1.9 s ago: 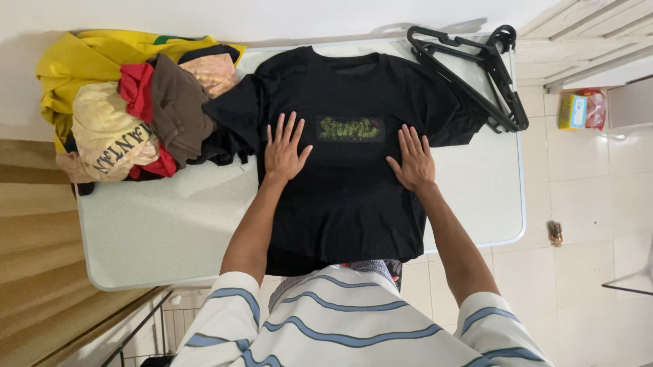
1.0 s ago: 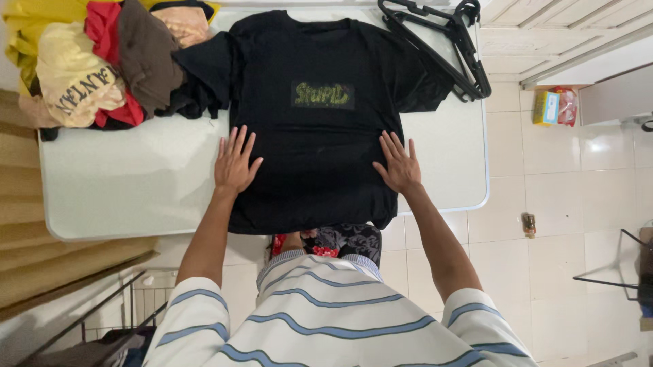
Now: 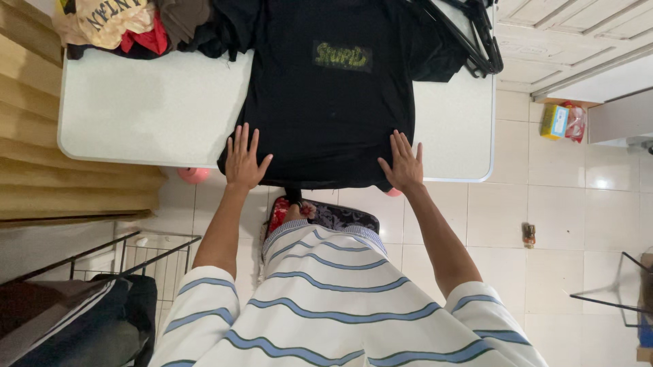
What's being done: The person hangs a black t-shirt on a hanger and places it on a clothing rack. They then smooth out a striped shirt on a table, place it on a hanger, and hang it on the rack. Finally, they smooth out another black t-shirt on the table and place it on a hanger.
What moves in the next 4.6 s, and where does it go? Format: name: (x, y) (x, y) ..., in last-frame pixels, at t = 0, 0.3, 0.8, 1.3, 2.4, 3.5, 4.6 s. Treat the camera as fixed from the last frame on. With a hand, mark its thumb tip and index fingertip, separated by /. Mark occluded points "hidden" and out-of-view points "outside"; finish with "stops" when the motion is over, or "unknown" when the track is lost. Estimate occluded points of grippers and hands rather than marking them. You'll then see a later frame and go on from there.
left hand: (272, 154)/(256, 128) (274, 155)/(256, 129) (277, 151)/(259, 126) (301, 81)/(292, 63) (283, 35)/(278, 8) (374, 53)/(372, 37) (431, 46)/(436, 24)
right hand: (379, 158)/(394, 135) (326, 159)/(331, 131) (391, 155)/(402, 133) (342, 89)/(346, 69) (383, 70)/(402, 54) (453, 65)/(453, 66) (487, 41)/(487, 37)

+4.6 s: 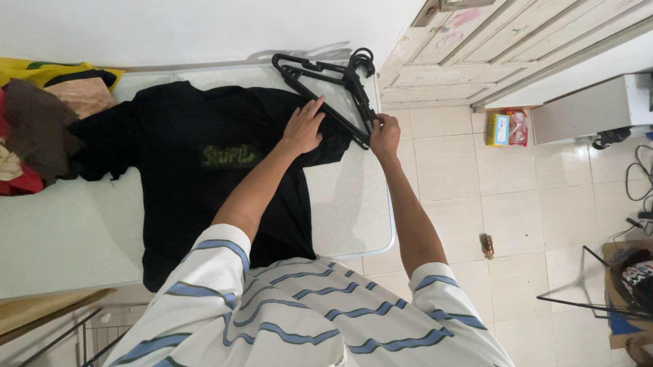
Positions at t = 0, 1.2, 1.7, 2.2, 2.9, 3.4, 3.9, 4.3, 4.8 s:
black t-shirt with green print: (225, 178) (225, 178) (225, 178) (225, 178) (225, 178) (226, 171) (216, 179) (210, 189) (205, 192)
black plastic hanger: (335, 94) (246, 154) (223, 158) (246, 170) (252, 169) (251, 169) (264, 166) (262, 149) (245, 142)
left hand: (321, 137)/(322, 115) (210, 142)/(215, 144) (186, 155)/(191, 156) (205, 166)/(208, 167) (195, 108)/(186, 90) (194, 96)/(186, 89) (182, 116)/(184, 108) (177, 135)/(181, 129) (175, 138)/(178, 130)
right hand: (377, 121)/(377, 117) (294, 176)/(293, 171) (251, 166)/(258, 161) (255, 156)/(260, 154) (261, 151)/(268, 148) (259, 152)/(268, 148) (269, 153)/(274, 152) (268, 136)/(286, 147) (247, 126)/(264, 132)

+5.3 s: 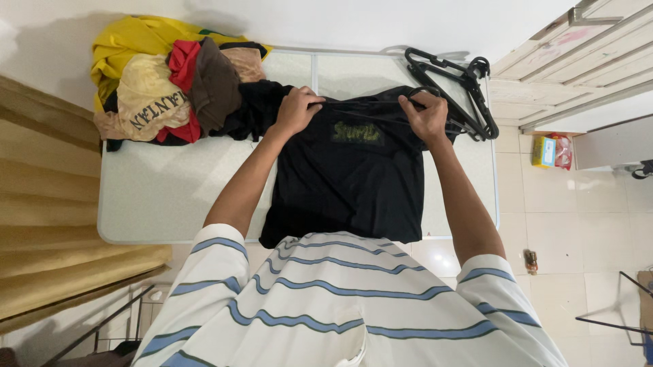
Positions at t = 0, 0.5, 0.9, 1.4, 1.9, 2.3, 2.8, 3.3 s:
black plastic hanger: (390, 112) (381, 114) (374, 115) (368, 113) (374, 94) (377, 105) (353, 102) (342, 99)
left hand: (320, 108)/(324, 102) (329, 113)/(330, 109) (348, 107)/(348, 104) (358, 104)/(358, 99) (352, 91)/(351, 83) (355, 100)/(356, 89) (336, 97)/(335, 87) (325, 95)/(326, 85)
right hand: (401, 98)/(410, 106) (391, 102)/(401, 110) (381, 97)/(390, 106) (368, 101)/(381, 107) (388, 108)/(396, 105) (368, 113)/(381, 108) (378, 112)/(378, 110) (411, 112)/(409, 115)

